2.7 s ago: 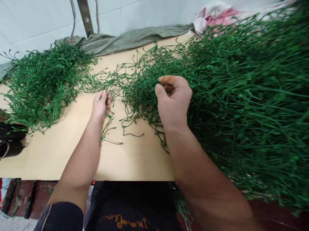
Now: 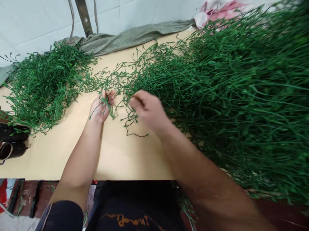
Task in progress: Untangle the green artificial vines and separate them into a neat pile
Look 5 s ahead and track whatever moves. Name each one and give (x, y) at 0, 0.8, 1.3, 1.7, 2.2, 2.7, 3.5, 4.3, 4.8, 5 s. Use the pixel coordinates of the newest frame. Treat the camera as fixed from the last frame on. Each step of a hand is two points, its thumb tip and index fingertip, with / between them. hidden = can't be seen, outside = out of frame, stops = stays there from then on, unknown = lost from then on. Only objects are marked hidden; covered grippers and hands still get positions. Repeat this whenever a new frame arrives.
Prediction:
small bunch of green artificial vines: (106, 104) (111, 105) (112, 103) (107, 104) (108, 105) (104, 104) (109, 115) (106, 114) (110, 117) (112, 117)
single curly green vine strand: (133, 133) (133, 133) (133, 133) (124, 132) (123, 114) hidden hidden hidden hidden hidden
left hand: (105, 91)/(108, 95) (111, 92)/(119, 92) (108, 92)/(112, 91) (100, 93)/(104, 91) (102, 93)/(108, 89) (95, 92)/(99, 89) (118, 103)/(117, 106) (121, 96)/(117, 100) (122, 99)/(122, 97) (125, 102)/(126, 98)
right hand: (130, 102)/(134, 109) (121, 104)/(121, 102) (118, 112)/(121, 109) (124, 138)/(122, 137) (118, 116)/(118, 113) (125, 123)/(125, 124) (122, 108)/(123, 112) (123, 114)/(126, 119) (121, 115)/(120, 119) (121, 115)/(118, 117)

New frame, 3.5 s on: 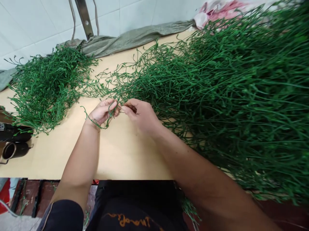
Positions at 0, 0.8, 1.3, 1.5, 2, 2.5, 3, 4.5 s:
small bunch of green artificial vines: (109, 116) (106, 114) (111, 117) (112, 117) (114, 116) (112, 113) (109, 110) (108, 107)
left hand: (119, 103)/(118, 107) (121, 96)/(117, 100) (122, 99)/(122, 98) (125, 102)/(126, 98) (119, 100)/(115, 98) (113, 96)/(118, 96) (108, 94)/(111, 89) (105, 95)/(102, 96)
right hand: (123, 108)/(123, 112) (123, 115)/(126, 119) (122, 115)/(120, 119) (121, 115)/(118, 117) (121, 116)/(119, 118) (122, 115)/(125, 120) (121, 116)/(127, 120) (128, 104)/(129, 108)

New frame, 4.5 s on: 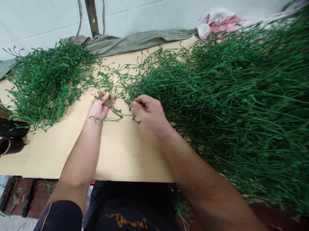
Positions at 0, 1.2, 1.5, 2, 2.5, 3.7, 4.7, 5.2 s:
small bunch of green artificial vines: (110, 107) (110, 106) (108, 107) (112, 106) (119, 109) (116, 107) (110, 106) (111, 105)
left hand: (108, 94)/(105, 95) (110, 96)/(105, 96) (104, 93)/(103, 92) (108, 92)/(113, 92) (126, 107)/(129, 100) (121, 98)/(115, 95) (112, 98)/(113, 91) (121, 96)/(117, 92)
right hand: (132, 105)/(133, 109) (114, 122)/(120, 128) (133, 104)/(133, 110) (139, 96)/(136, 95) (135, 98)/(132, 96) (121, 113)/(122, 118) (185, 77)/(203, 46) (122, 104)/(122, 109)

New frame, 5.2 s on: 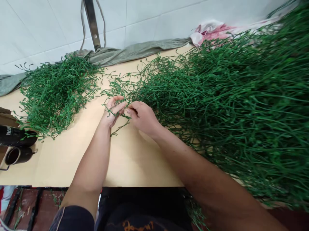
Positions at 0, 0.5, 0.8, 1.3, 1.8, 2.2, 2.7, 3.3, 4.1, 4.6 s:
small bunch of green artificial vines: (117, 112) (116, 111) (118, 109) (112, 109) (114, 110) stops
left hand: (127, 103)/(122, 99) (118, 98)/(111, 96) (117, 98)/(111, 96) (110, 99)/(107, 96) (116, 99)/(112, 96) (115, 99)/(111, 96) (113, 98)/(109, 96) (114, 99)/(112, 96) (113, 99)/(112, 98) (111, 94)/(114, 98)
right hand: (129, 110)/(129, 114) (129, 116)/(132, 121) (134, 108)/(133, 111) (129, 116)/(131, 122) (129, 113)/(127, 103) (127, 118)/(127, 122) (146, 101)/(142, 102) (126, 116)/(126, 119) (130, 117)/(133, 121) (125, 125)/(129, 131)

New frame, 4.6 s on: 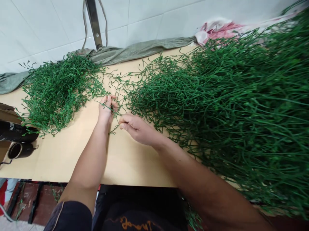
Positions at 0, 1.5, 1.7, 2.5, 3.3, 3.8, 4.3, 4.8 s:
small bunch of green artificial vines: (112, 110) (94, 141) (120, 144) (142, 135) (119, 132) (114, 147) (108, 141) (107, 144)
left hand: (110, 94)/(113, 98) (109, 120)/(109, 128) (126, 136)/(125, 137) (102, 160)/(110, 156) (86, 148)/(88, 133) (94, 140)/(101, 139) (112, 116)/(114, 118) (109, 127)/(112, 132)
right hand: (122, 125)/(125, 130) (118, 118)/(116, 122) (117, 141)/(120, 137) (153, 116)/(144, 123) (119, 127)/(122, 127) (136, 125)/(136, 118) (111, 140)/(107, 127) (139, 105)/(145, 91)

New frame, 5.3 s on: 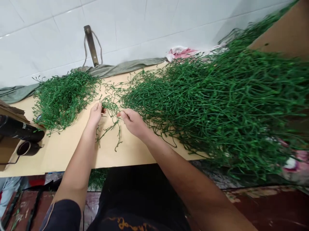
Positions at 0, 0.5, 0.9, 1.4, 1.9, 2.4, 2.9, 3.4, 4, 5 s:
small bunch of green artificial vines: (110, 122) (109, 122) (112, 119) (110, 118) (107, 109) (110, 111) (110, 110) (114, 112) stops
left hand: (101, 103)/(104, 107) (94, 102)/(98, 108) (101, 101)/(100, 110) (100, 101)/(100, 109) (98, 100)/(99, 108) (106, 102)/(107, 108) (109, 104)/(106, 107) (110, 103)/(107, 109) (107, 101)/(108, 109) (106, 100)/(107, 107)
right hand: (122, 112)/(119, 118) (117, 117)/(118, 123) (123, 109)/(127, 102) (118, 120)/(121, 123) (140, 103)/(142, 108) (113, 109)/(114, 111) (135, 96)/(135, 96) (128, 101)/(128, 100) (127, 107)/(129, 110) (152, 103)/(149, 107)

